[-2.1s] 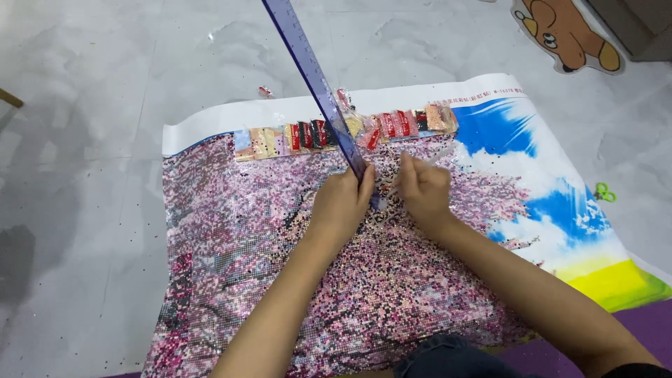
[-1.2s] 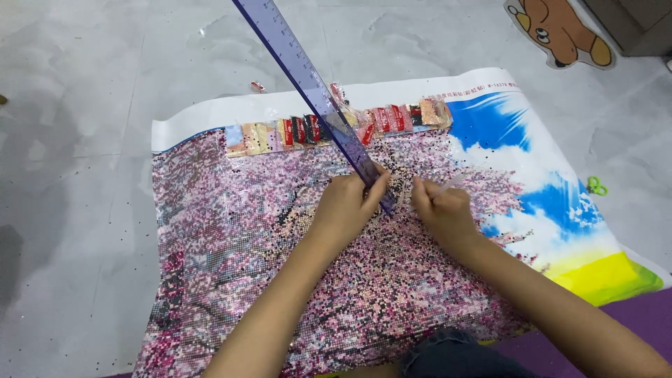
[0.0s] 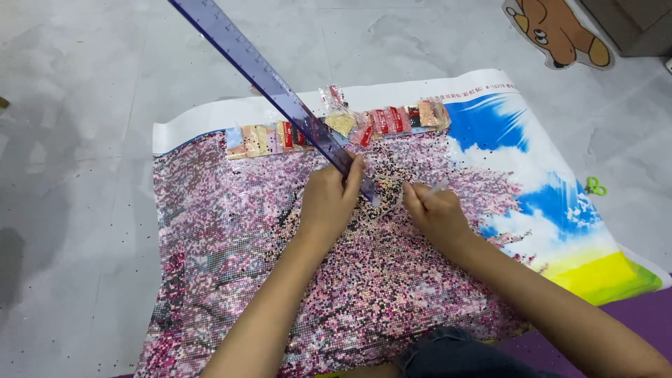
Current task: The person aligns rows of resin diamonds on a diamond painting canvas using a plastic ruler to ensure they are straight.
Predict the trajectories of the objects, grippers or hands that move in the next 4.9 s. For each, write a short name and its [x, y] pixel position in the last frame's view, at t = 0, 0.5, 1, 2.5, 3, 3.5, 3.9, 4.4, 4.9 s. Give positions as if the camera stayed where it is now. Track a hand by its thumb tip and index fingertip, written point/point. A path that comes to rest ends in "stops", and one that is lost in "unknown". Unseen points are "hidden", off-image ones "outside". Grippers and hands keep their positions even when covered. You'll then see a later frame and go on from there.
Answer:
transparent purple plastic ruler: [279, 94] [286, 92] [300, 95] [312, 96] [298, 100] [318, 98] [315, 97] [310, 97] [288, 95]
translucent diamond painting pen: [427, 196] [424, 162] [416, 165] [417, 163] [464, 170] [443, 187] [455, 175] [445, 188] [428, 202]
left hand: [360, 161]/[363, 181] [361, 159]/[363, 180] [364, 162]/[364, 183] [362, 166]/[363, 181] [380, 173]/[382, 184] [384, 179]/[383, 189] [382, 179]/[381, 187] [378, 178]/[378, 187] [369, 169]/[371, 183]
right hand: [407, 189]/[408, 204] [388, 158]/[394, 186] [387, 159]/[392, 191] [387, 160]/[388, 188] [428, 165]/[422, 200] [415, 180]/[419, 210] [422, 175]/[418, 204] [414, 183]/[414, 205] [405, 190]/[417, 211]

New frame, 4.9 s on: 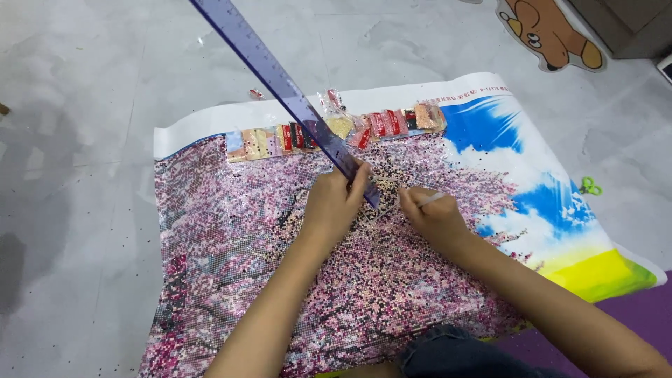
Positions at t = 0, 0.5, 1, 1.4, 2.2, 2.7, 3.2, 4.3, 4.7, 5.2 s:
transparent purple plastic ruler: [288, 96] [286, 94] [307, 96] [313, 94] [313, 95] [312, 95] stops
translucent diamond painting pen: [425, 202] [436, 155] [411, 168] [396, 176] [397, 175] [418, 164] [416, 168] [416, 165] [411, 157] [410, 157]
right hand: [403, 190]/[415, 210] [397, 150]/[395, 176] [379, 165]/[380, 196] [373, 169]/[376, 195] [374, 168]/[380, 194] [387, 161]/[384, 190] [385, 167]/[383, 193] [397, 158]/[388, 189] [389, 158]/[386, 191] [388, 156]/[385, 190]

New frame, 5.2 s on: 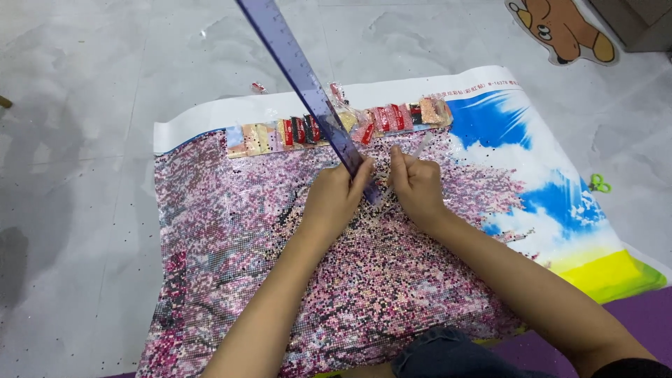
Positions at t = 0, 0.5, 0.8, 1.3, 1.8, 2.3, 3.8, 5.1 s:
transparent purple plastic ruler: [311, 89] [308, 88] [315, 91] [288, 89] [263, 101] [266, 100] [324, 100] [318, 97]
translucent diamond painting pen: [416, 153] [419, 152] [420, 153] [425, 155] [423, 160] [419, 163] [446, 181] [444, 179]
left hand: [371, 167]/[372, 177] [373, 168]/[372, 179] [380, 173]/[380, 183] [360, 160]/[370, 173] [351, 151]/[364, 165] [352, 152]/[364, 164] [386, 183]/[388, 188] [380, 182]/[381, 187]
right hand: [393, 153]/[389, 187] [398, 150]/[392, 184] [396, 151]/[391, 185] [400, 151]/[393, 186] [402, 156]/[395, 191] [398, 159]/[396, 196] [420, 175]/[418, 206] [415, 175]/[413, 206]

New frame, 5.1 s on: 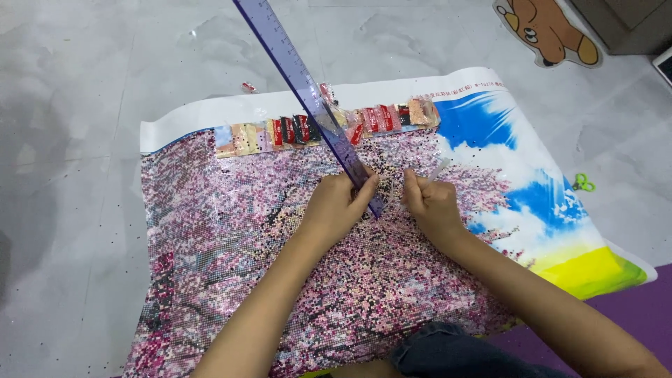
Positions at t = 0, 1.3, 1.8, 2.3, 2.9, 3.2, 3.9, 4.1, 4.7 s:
transparent purple plastic ruler: [310, 98] [296, 97] [301, 96] [301, 95] [292, 103] [292, 101] [300, 101] [281, 101] [282, 129]
translucent diamond painting pen: [435, 178] [413, 167] [396, 176] [427, 156] [449, 174] [430, 190] [426, 193] [427, 177] [410, 185]
left hand: [372, 181]/[373, 186] [355, 166]/[359, 179] [358, 167]/[360, 180] [356, 168]/[358, 180] [373, 180]/[371, 179] [373, 179]/[371, 180] [368, 173]/[368, 187] [342, 153]/[352, 168] [331, 150]/[343, 172]
right hand: [406, 175]/[405, 205] [384, 160]/[385, 194] [370, 168]/[381, 196] [403, 148]/[391, 180] [420, 170]/[417, 204] [407, 180]/[416, 209] [405, 181]/[411, 207] [426, 163]/[415, 179] [381, 192]/[388, 156]

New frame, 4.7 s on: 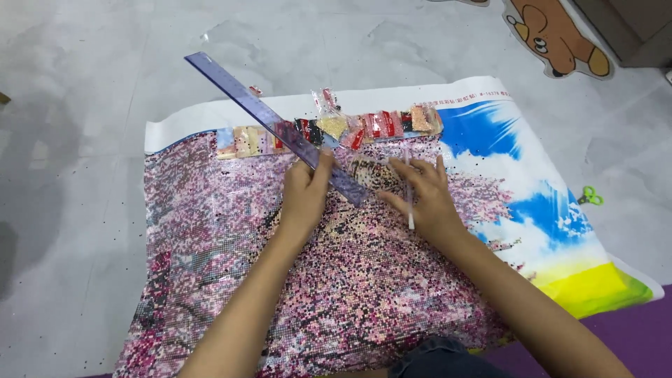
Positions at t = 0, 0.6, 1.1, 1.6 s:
transparent purple plastic ruler: [280, 129] [282, 119] [282, 117] [375, 118]
translucent diamond painting pen: [408, 189] [402, 188] [398, 183] [429, 187]
left hand: [329, 152]/[341, 174] [337, 155]/[349, 174] [336, 155]/[348, 175] [391, 213]/[374, 234]
right hand: [379, 195]/[387, 159] [372, 211]/[394, 139] [369, 213]/[398, 132] [392, 182]/[396, 147]

